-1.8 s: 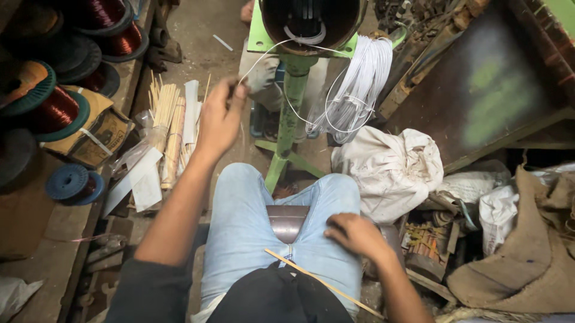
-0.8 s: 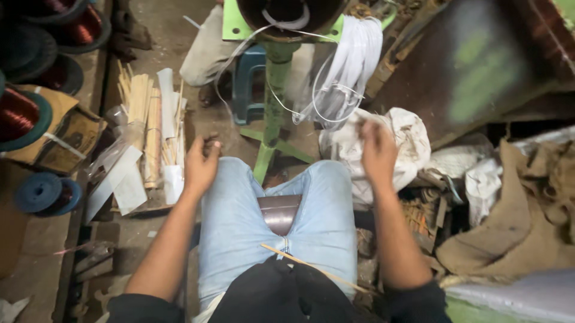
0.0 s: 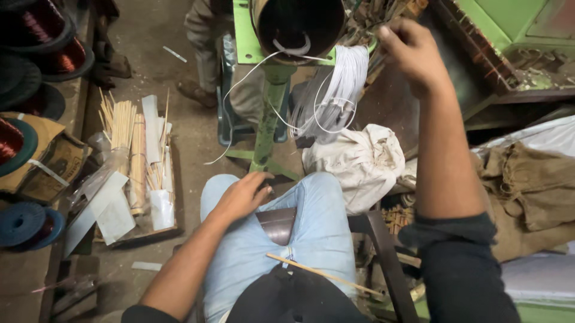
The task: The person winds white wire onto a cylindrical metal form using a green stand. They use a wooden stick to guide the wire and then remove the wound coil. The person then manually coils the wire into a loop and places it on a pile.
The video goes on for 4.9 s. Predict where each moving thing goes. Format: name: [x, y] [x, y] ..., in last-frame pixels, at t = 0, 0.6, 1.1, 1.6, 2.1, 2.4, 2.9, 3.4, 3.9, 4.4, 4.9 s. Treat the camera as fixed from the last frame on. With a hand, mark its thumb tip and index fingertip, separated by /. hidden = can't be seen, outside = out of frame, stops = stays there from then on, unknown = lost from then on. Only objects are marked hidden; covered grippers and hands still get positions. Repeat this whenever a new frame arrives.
white wire coil: hidden [378, 89] [379, 110] [394, 171] [390, 184] [392, 178] [371, 183] [396, 129] [365, 79] [366, 83] [360, 87]
left hand: [269, 189]/[271, 176] [268, 193]/[270, 180] [273, 191]/[275, 183] [355, 162]/[369, 144] [356, 175]/[362, 171] [345, 159]/[348, 119] [329, 173]/[336, 161] [374, 131]/[369, 122] [365, 94]/[367, 91] [360, 97]/[363, 93] [353, 105]/[356, 95]
right hand: [382, 35]/[381, 37] [363, 64]/[374, 51] [419, 84]/[406, 76] [425, 179]/[417, 172] [380, 211]/[387, 187] [437, 204]/[435, 189] [409, 201]/[406, 189] [418, 120]/[425, 111] [364, 75]/[355, 77] [364, 82]/[361, 72] [361, 96]/[357, 87]

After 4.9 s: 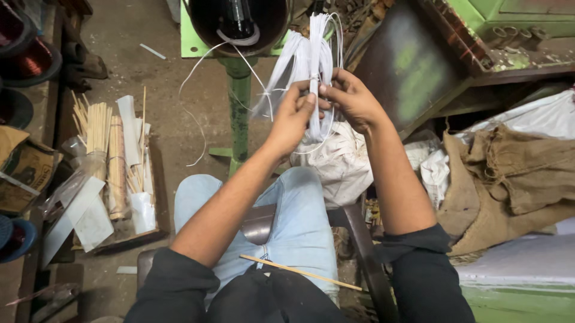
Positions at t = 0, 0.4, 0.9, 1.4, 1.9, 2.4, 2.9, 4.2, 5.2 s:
white wire coil: [320, 79] [313, 72] [330, 64] [335, 63] [373, 119] [371, 130] [370, 122] [326, 102] [324, 94]
white wire coil: hidden hidden hidden hidden [320, 71] [307, 89] [321, 75] [312, 77] [311, 74]
left hand: [313, 98]/[317, 87] [313, 91]/[312, 77] [327, 103]/[322, 83] [328, 96]/[324, 75] [336, 104]/[323, 82] [306, 97]/[310, 92] [330, 100]/[322, 80] [287, 93]/[277, 78] [308, 107]/[289, 77]
right hand: [322, 88]/[318, 79] [328, 52]/[326, 55] [344, 50]/[335, 45] [334, 13]/[330, 14] [397, 96]/[385, 95] [392, 108]/[387, 104] [379, 102]/[376, 91] [313, 82]/[305, 75] [309, 84]/[302, 72]

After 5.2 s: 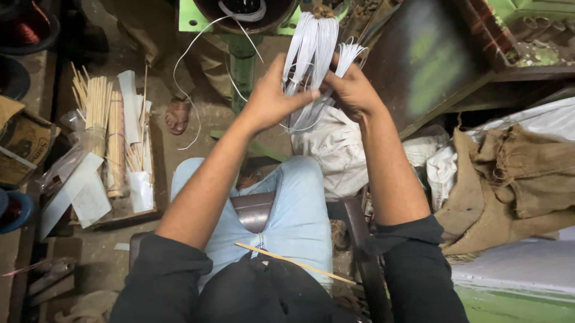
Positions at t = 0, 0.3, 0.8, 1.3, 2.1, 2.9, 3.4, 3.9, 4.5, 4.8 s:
white wire coil: [334, 81] [336, 84] [359, 73] [380, 52] [356, 145] [402, 212] [371, 197] [362, 201] [360, 201] [347, 199]
white wire coil: [322, 58] [316, 62] [335, 68] [359, 43] [368, 129] [378, 50] [370, 37] [356, 35] [340, 52] hidden
bundle of white wire coils: [300, 61] [295, 61] [301, 62] [312, 54] [307, 65] stops
left hand: [316, 94]/[298, 60] [303, 86]/[289, 58] [310, 86]/[293, 55] [320, 84]/[300, 48] [354, 146]/[351, 130] [389, 48]/[395, 40] outside outside/[370, 1] [350, 49]/[339, 45] [328, 188]/[326, 160]
right hand: [319, 70]/[312, 56] [327, 64]/[321, 54] [346, 35]/[338, 19] [395, 1]/[385, 9] [383, 137]/[363, 126] [444, 253]/[435, 212] [352, 208]/[340, 193] [344, 211]/[333, 198] [356, 203]/[347, 190] [391, 191]/[379, 183]

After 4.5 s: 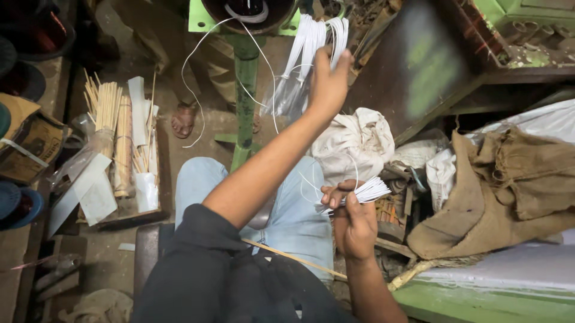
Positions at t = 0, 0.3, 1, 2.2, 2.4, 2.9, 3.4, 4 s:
white wire coil: [356, 195] [343, 193] [290, 193] [297, 220] [296, 216] [271, 219] [270, 216] [268, 205]
left hand: [346, 52]/[336, 49] [325, 182]/[323, 156] [289, 203]/[304, 191] [259, 174]/[256, 160] [250, 178]/[266, 176] [224, 174]/[241, 173] [225, 171]/[242, 172] [236, 192]/[249, 184]
right hand: [352, 197]/[343, 185] [386, 185]/[374, 178] [321, 220]/[319, 202] [349, 228]/[331, 216] [352, 223]/[327, 213] [348, 234]/[346, 220] [324, 221]/[328, 213] [307, 217]/[312, 211]

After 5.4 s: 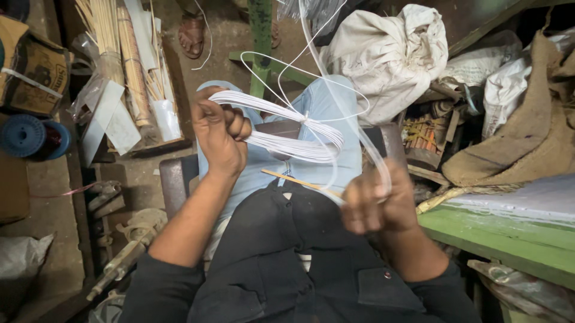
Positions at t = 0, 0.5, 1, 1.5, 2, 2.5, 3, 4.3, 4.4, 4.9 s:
white wire coil: [277, 126] [286, 161] [288, 148] [279, 146] [286, 142] [302, 139] [322, 134] [322, 144] [315, 146] [311, 142]
left hand: [204, 105]/[221, 95] [221, 146]/[242, 135] [258, 96]/[270, 102] [248, 101]/[253, 111] [243, 108]/[253, 97] [250, 88]/[262, 77] [291, 108]/[322, 100] [255, 123]/[269, 149] [253, 116]/[264, 144] [272, 135]/[292, 107]
right hand: [384, 204]/[377, 194] [394, 185]/[378, 162] [340, 149]/[327, 138] [333, 157]/[301, 152] [339, 155]/[315, 135] [347, 162]/[322, 146] [352, 147]/[338, 141] [396, 135]/[370, 125] [378, 147]/[359, 132] [371, 119]/[363, 103]

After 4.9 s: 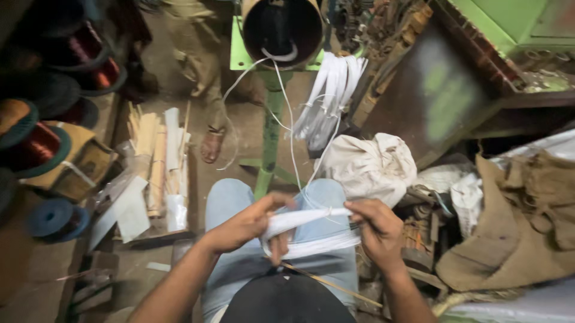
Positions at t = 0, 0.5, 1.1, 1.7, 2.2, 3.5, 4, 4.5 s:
white wire coil: [310, 231] [311, 227] [312, 222] [326, 198] [287, 217] [279, 207] [285, 204] [299, 203]
left hand: [280, 224]/[295, 204] [317, 219]/[312, 234] [303, 214]/[293, 225] [297, 222]/[306, 214] [237, 190]/[262, 197] [255, 192]/[267, 191] [266, 201]/[273, 194] [280, 194]/[299, 165]
right hand: [356, 215]/[348, 202] [340, 224]/[336, 211] [344, 224]/[339, 214] [389, 219]/[373, 216] [340, 225]/[320, 225] [281, 248]/[309, 187] [287, 244]/[320, 185] [298, 245]/[335, 180]

